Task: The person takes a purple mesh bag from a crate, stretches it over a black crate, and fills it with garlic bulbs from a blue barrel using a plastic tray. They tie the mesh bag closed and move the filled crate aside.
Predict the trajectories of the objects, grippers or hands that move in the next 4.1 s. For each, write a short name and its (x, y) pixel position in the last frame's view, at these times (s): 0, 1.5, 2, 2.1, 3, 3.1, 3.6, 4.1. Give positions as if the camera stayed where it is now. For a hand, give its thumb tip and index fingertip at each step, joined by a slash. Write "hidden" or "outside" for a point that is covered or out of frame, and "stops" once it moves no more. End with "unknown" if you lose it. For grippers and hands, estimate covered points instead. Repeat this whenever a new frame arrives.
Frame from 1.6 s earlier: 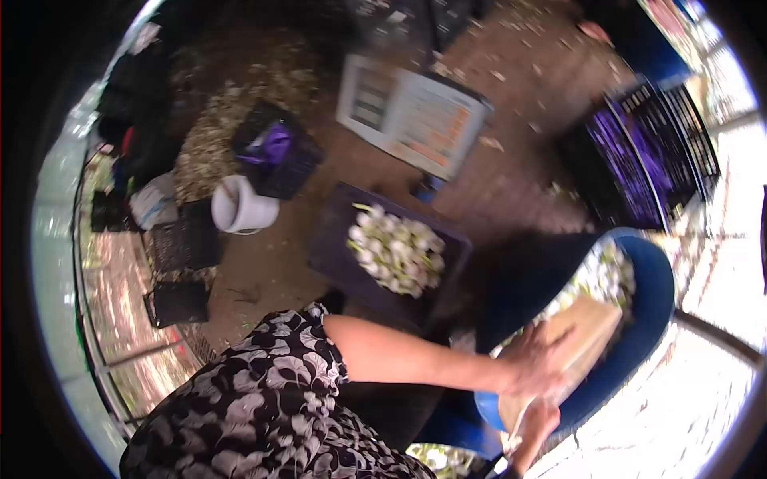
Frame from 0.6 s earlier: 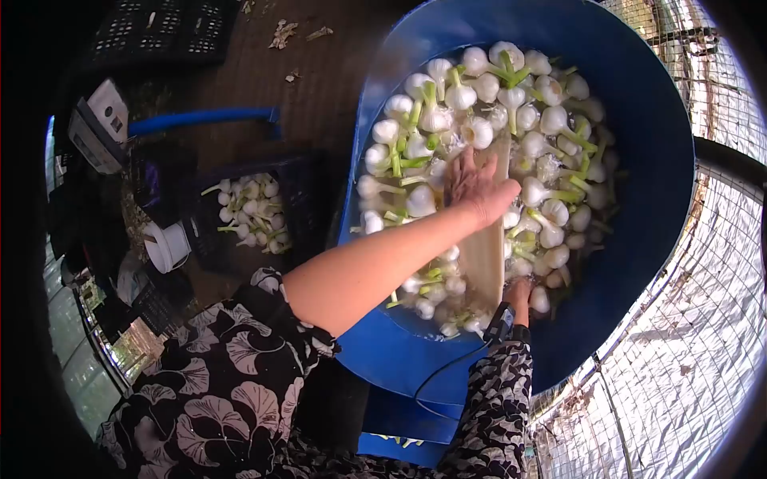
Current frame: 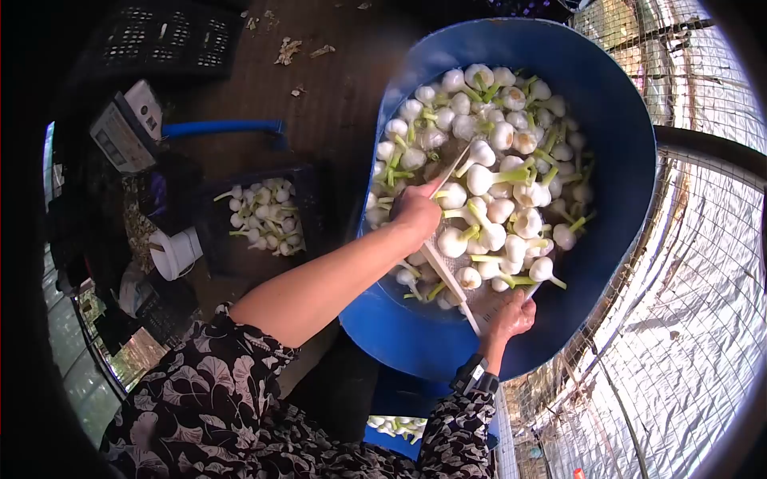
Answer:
beige plastic tray: (489, 239) (382, 390) (239, 326) (232, 308) (214, 317) (202, 322) (233, 373) (196, 305)
left hand: (425, 210)/(440, 182) (284, 387)/(292, 345) (194, 329)/(199, 302) (186, 312)/(196, 303) (162, 304)/(174, 300) (158, 313)/(168, 305) (188, 370)/(198, 362) (161, 322)/(166, 314)
right hand: (520, 291)/(519, 294) (479, 426)/(468, 425) (305, 329)/(315, 329) (289, 295)/(298, 287) (279, 331)/(288, 329) (260, 344)/(268, 345) (297, 397)/(300, 397) (257, 356)/(263, 348)

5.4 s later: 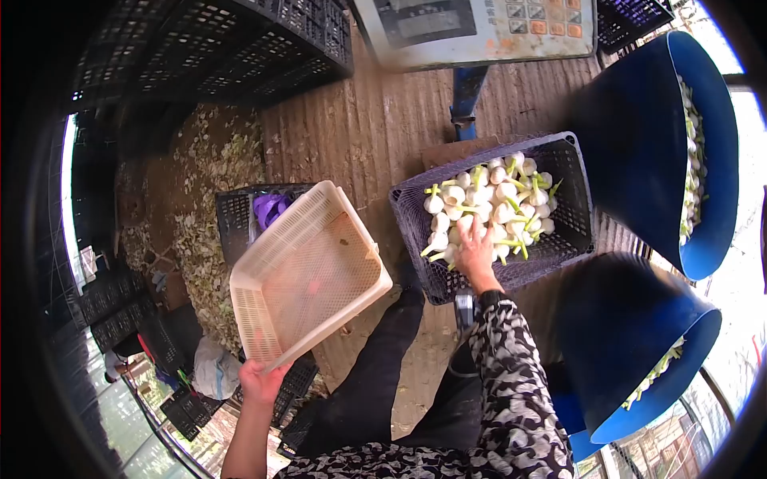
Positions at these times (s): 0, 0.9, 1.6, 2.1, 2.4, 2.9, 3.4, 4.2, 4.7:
beige plastic tray: (309, 278) (617, 447) (626, 381) (618, 350) (627, 354) (632, 349) (659, 372) (666, 405) (660, 410)
left hand: (259, 364)/(264, 329) outside/(595, 451) (674, 361)/(665, 360) (648, 321)/(643, 319) (650, 335)/(649, 333) (646, 328)/(647, 316) (662, 357)/(669, 340) (669, 397)/(686, 374) (653, 407)/(671, 381)
right hand: (459, 251)/(462, 224) (601, 462)/(609, 455) (594, 403)/(590, 401) (604, 375)/(602, 374) (613, 375)/(612, 374) (619, 379)/(618, 377) (647, 400)/(647, 398) (652, 431)/(658, 426) (660, 431)/(666, 426)

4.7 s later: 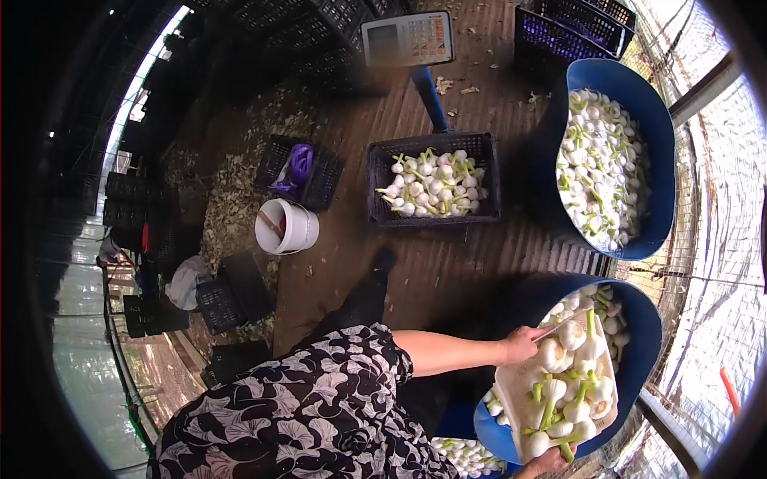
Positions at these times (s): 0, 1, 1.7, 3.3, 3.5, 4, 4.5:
beige plastic tray: (557, 386) (412, 196) (564, 332) (557, 372) (565, 377) (585, 393) (571, 408)
left hand: (531, 347)/(558, 323) (364, 166)/(377, 181) (555, 305)/(566, 260) (575, 339)/(580, 336) (578, 345)/(589, 341) (579, 363)/(601, 346) (549, 378)/(579, 355)
right hand: (567, 441)/(577, 438) (481, 196)/(484, 200) (559, 390)/(565, 386) (537, 405)/(535, 401) (536, 417)/(542, 419) (556, 443)/(565, 443) (561, 430)/(571, 423)

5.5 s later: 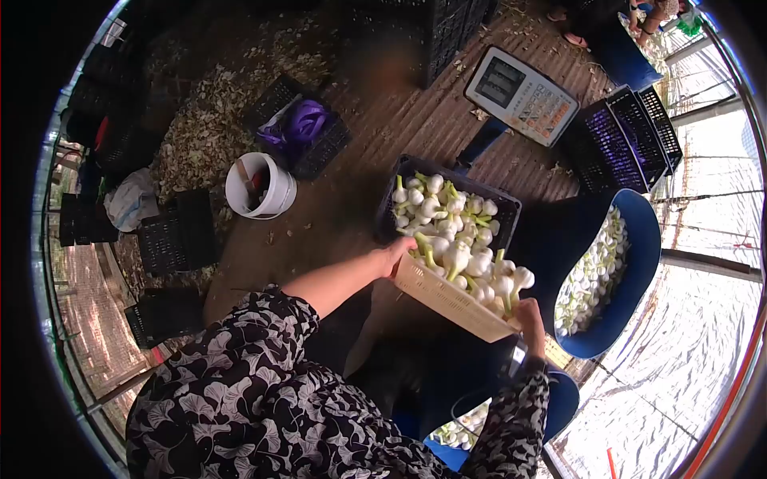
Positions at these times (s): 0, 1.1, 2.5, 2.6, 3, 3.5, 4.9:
beige plastic tray: (461, 291) (472, 311) (493, 359) (509, 382) (522, 406) (527, 411) (339, 182)
left hand: (419, 247)/(426, 259) (444, 270)/(451, 274) (460, 321)/(466, 319) (481, 360)/(494, 341) (487, 408)/(503, 384) (503, 434)/(511, 411) (262, 213)/(279, 203)
right hand: (514, 306)/(512, 311) (512, 362)/(509, 362) (522, 410)/(525, 402) (528, 431)/(530, 424) (512, 437)/(512, 430) (494, 422)/(492, 414) (504, 256)/(500, 261)

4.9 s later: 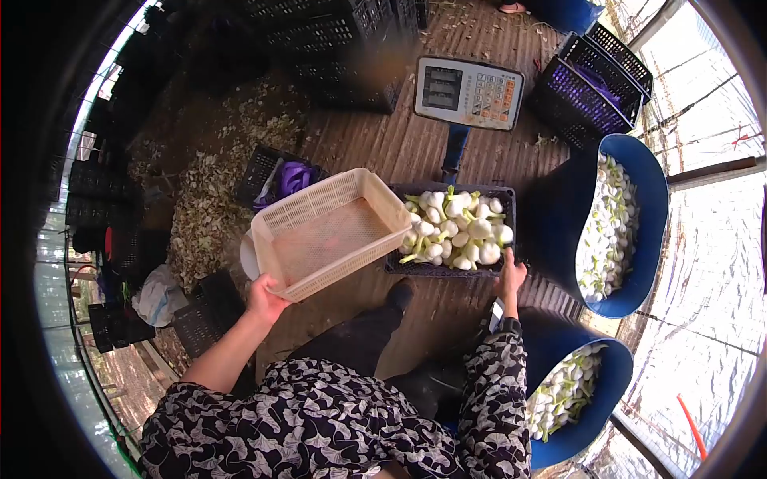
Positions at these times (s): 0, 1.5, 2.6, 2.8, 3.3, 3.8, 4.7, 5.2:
beige plastic tray: (331, 234) (594, 398) hidden hidden hidden hidden hidden hidden
dark purple plastic crate: (453, 230) (447, 231) (447, 231) (447, 231) (447, 231) (447, 231) (439, 225) (435, 222)
left hand: (273, 281)/(286, 267) (487, 330)/(483, 313) (372, 262)/(371, 262) (372, 264)/(370, 264) (373, 252)/(374, 256) (373, 254)/(369, 260) (385, 242)/(391, 243) (379, 246)/(381, 248)
right hand: (504, 248)/(503, 254) (581, 392)/(577, 387) (498, 194)/(518, 186) (487, 184)/(514, 175) (475, 204)/(476, 198) (482, 264)/(483, 258) (407, 219)/(420, 207) (406, 207)/(399, 192)

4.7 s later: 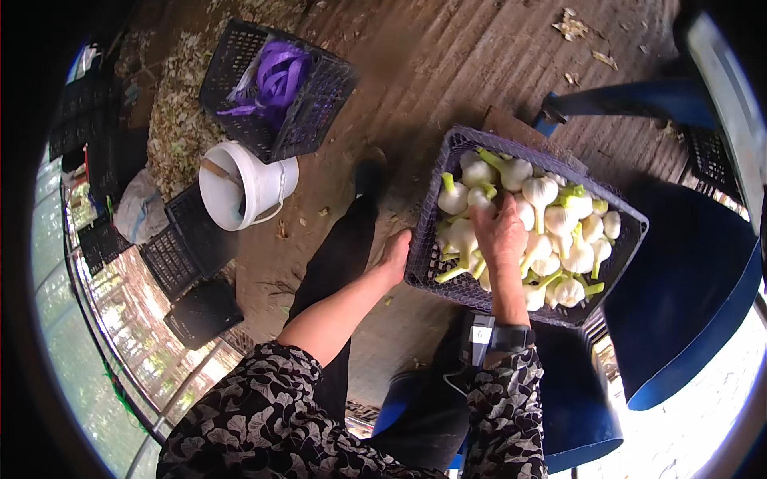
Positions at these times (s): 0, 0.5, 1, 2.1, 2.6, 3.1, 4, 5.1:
white garlic bulb: hidden hidden hidden hidden (483, 172) (612, 252) hidden hidden
left hand: (418, 231)/(429, 235) (405, 231)/(409, 234) (416, 228)/(422, 232) (416, 230)/(420, 230) (418, 228)/(422, 232) (417, 226)/(422, 230) (408, 265)/(408, 252) (395, 284)/(371, 260)
right hand: (475, 213)/(504, 192) (481, 190)/(476, 153) (467, 170)/(476, 163) (467, 167)/(477, 158) (459, 163)/(477, 155) (604, 260)/(629, 234) (573, 356)/(593, 338) (661, 273)/(671, 257)

